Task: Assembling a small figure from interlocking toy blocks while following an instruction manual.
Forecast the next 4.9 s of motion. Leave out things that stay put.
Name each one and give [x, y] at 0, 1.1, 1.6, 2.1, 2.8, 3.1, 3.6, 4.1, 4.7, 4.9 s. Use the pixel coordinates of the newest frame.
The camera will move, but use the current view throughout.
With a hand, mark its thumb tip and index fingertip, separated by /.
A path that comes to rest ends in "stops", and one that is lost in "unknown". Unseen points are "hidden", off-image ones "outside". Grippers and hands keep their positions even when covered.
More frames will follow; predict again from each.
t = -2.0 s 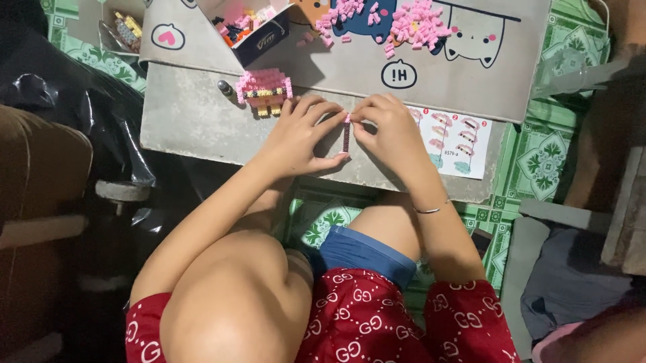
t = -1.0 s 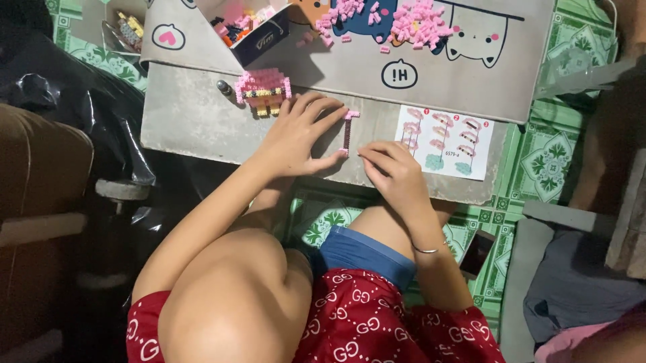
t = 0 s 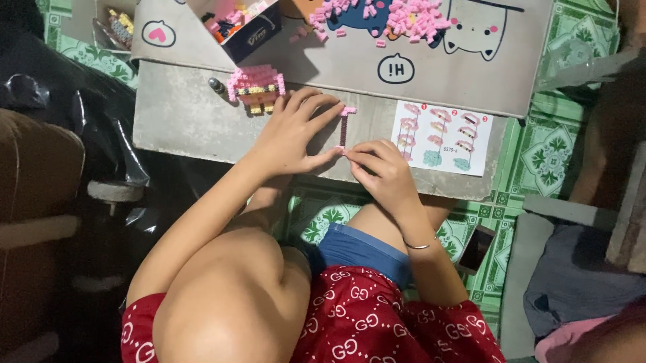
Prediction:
pink and brown block assembly: [343, 130] [337, 135] [341, 136] [332, 140] [349, 143] [353, 145] [351, 146] [344, 145] stops
small pink brick: hidden hidden hidden hidden [370, 124] [370, 124] [361, 127] [341, 134] stops
left hand: [341, 152]/[342, 109] [336, 136]/[333, 97] [329, 130]/[333, 110] [324, 134]/[335, 111] [333, 150]/[334, 128] [335, 152]/[336, 135] stops
right hand: [351, 157]/[347, 158] [414, 74]/[411, 57] [390, 69]/[388, 65] [379, 129]/[373, 125] [370, 135]/[374, 120] [373, 129]/[376, 120] [359, 131]/[364, 123] [342, 139]/[340, 131] stops

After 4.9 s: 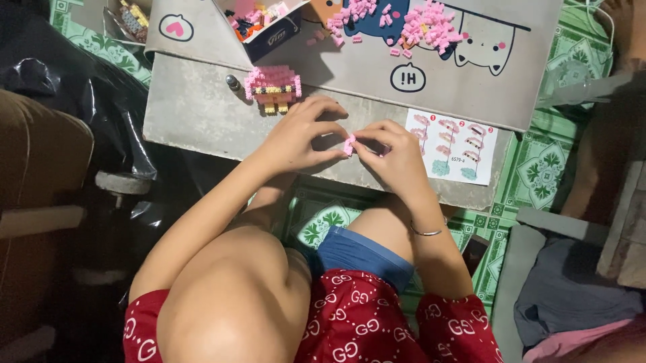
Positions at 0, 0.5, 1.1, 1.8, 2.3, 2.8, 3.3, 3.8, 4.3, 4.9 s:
pink and brown block assembly: [354, 149] [349, 150] [364, 151] [362, 150] [355, 148] [354, 148] [357, 145] [360, 144] [365, 124] [362, 126]
small pink brick: hidden hidden [354, 50] [364, 112] [354, 134] [353, 134] hidden hidden hidden hidden
small pink brick: hidden hidden hidden hidden hidden hidden [407, 48] [397, 95] [388, 139] [380, 145]
left hand: [345, 156]/[343, 139] [346, 156]/[341, 143] [345, 155]/[340, 140] [344, 156]/[342, 139] [344, 156]/[341, 140] [343, 155]/[341, 140] [337, 143]/[343, 128] [363, 165]/[364, 152] [340, 143]/[349, 139] [340, 144]/[349, 122]
right hand: [354, 145]/[352, 137] [354, 143]/[355, 142] [354, 51]/[355, 49] [362, 115]/[367, 107] [357, 140]/[353, 129] [357, 139]/[352, 132] [406, 53]/[414, 40] [388, 124]/[385, 119] [393, 147]/[390, 141] [381, 151]/[384, 142]

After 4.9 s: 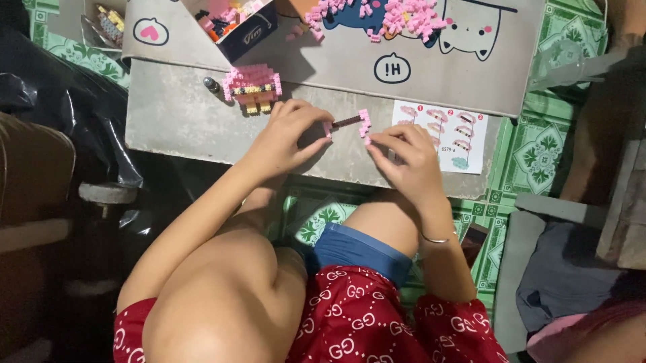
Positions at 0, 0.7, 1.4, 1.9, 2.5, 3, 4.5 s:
pink and brown block assembly: [347, 122] [346, 121] [345, 121] [346, 122] [345, 121] [344, 120] [331, 125]
small pink brick: [366, 140] [332, 136] stops
right hand: [368, 146]/[370, 137] [334, 140]/[332, 132] [334, 140]/[332, 132] [334, 140]/[333, 132] [333, 138]/[333, 133] [336, 138]/[335, 132] [330, 139]/[329, 131]

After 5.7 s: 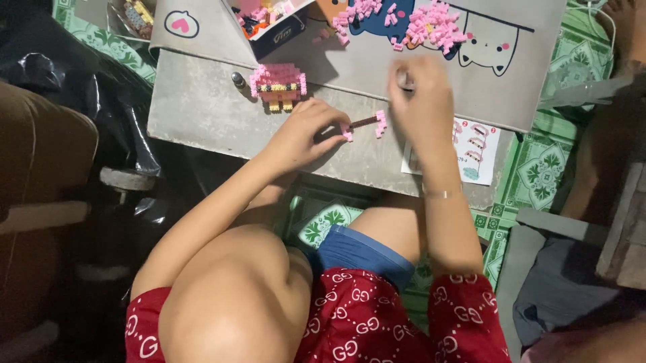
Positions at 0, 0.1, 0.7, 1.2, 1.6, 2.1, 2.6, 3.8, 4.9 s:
pink and brown block assembly: [364, 123] [365, 121] [365, 122] [365, 121] [364, 121] [364, 121] [364, 122] [362, 142] [362, 141]
small pink brick: [398, 47] [398, 44] [363, 140] [360, 140] [355, 138] [356, 138] [354, 139] hidden hidden
left hand: [348, 140]/[348, 127] [348, 138]/[351, 131] [347, 137]/[349, 130] [346, 138]/[349, 134] [346, 138]/[348, 136] [346, 139]/[347, 136] [344, 139]/[345, 136] [344, 133]/[351, 89] [351, 150]/[357, 122]
right hand: [396, 73]/[396, 78] [400, 50]/[402, 37] [364, 151]/[362, 144] [361, 144]/[360, 136] [357, 141]/[354, 132] [356, 142]/[355, 133] [357, 141]/[354, 135] [381, 141]/[382, 120] [423, 48]/[418, 36]

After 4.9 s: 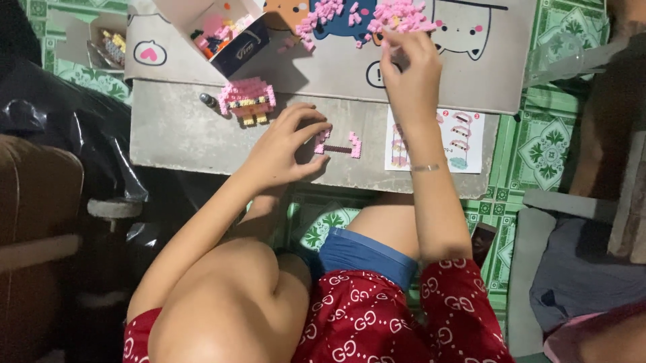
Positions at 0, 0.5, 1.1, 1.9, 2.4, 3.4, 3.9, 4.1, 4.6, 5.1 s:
small pink brick: [385, 42] [328, 131] hidden hidden hidden hidden hidden hidden hidden hidden
small pink brick: hidden hidden hidden [334, 116] [339, 133] [339, 131] hidden hidden hidden hidden
small pink brick: hidden hidden hidden hidden hidden hidden hidden [304, 43] [335, 81] [364, 116]
right hand: [387, 45]/[380, 34] [332, 138]/[330, 135] [334, 128]/[331, 128] [330, 119]/[335, 114] [339, 136]/[342, 129] [338, 132]/[347, 131] [317, 55]/[322, 44] [306, 46]/[310, 43] [352, 120]/[352, 117] [365, 122]/[366, 116]

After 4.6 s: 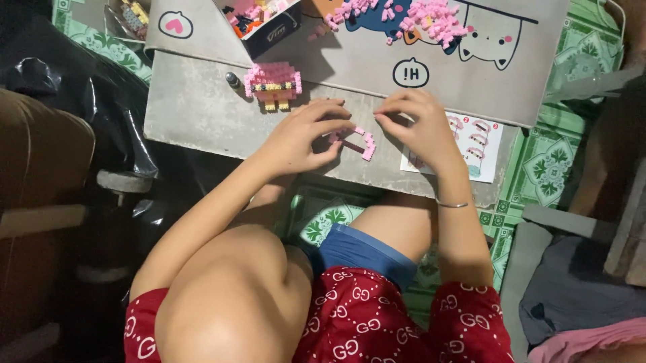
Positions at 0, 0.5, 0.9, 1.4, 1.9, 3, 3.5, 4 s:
small pink brick: [363, 75] [388, 114] [384, 116] [366, 130] [372, 120] [359, 131] [365, 128] [356, 131]
right hand: [377, 117]/[377, 113] [388, 120]/[390, 114] [384, 121]/[384, 116] [366, 134]/[368, 131] [372, 125]/[373, 120] [364, 139]/[364, 133] [366, 133]/[367, 126] [357, 146]/[361, 136]

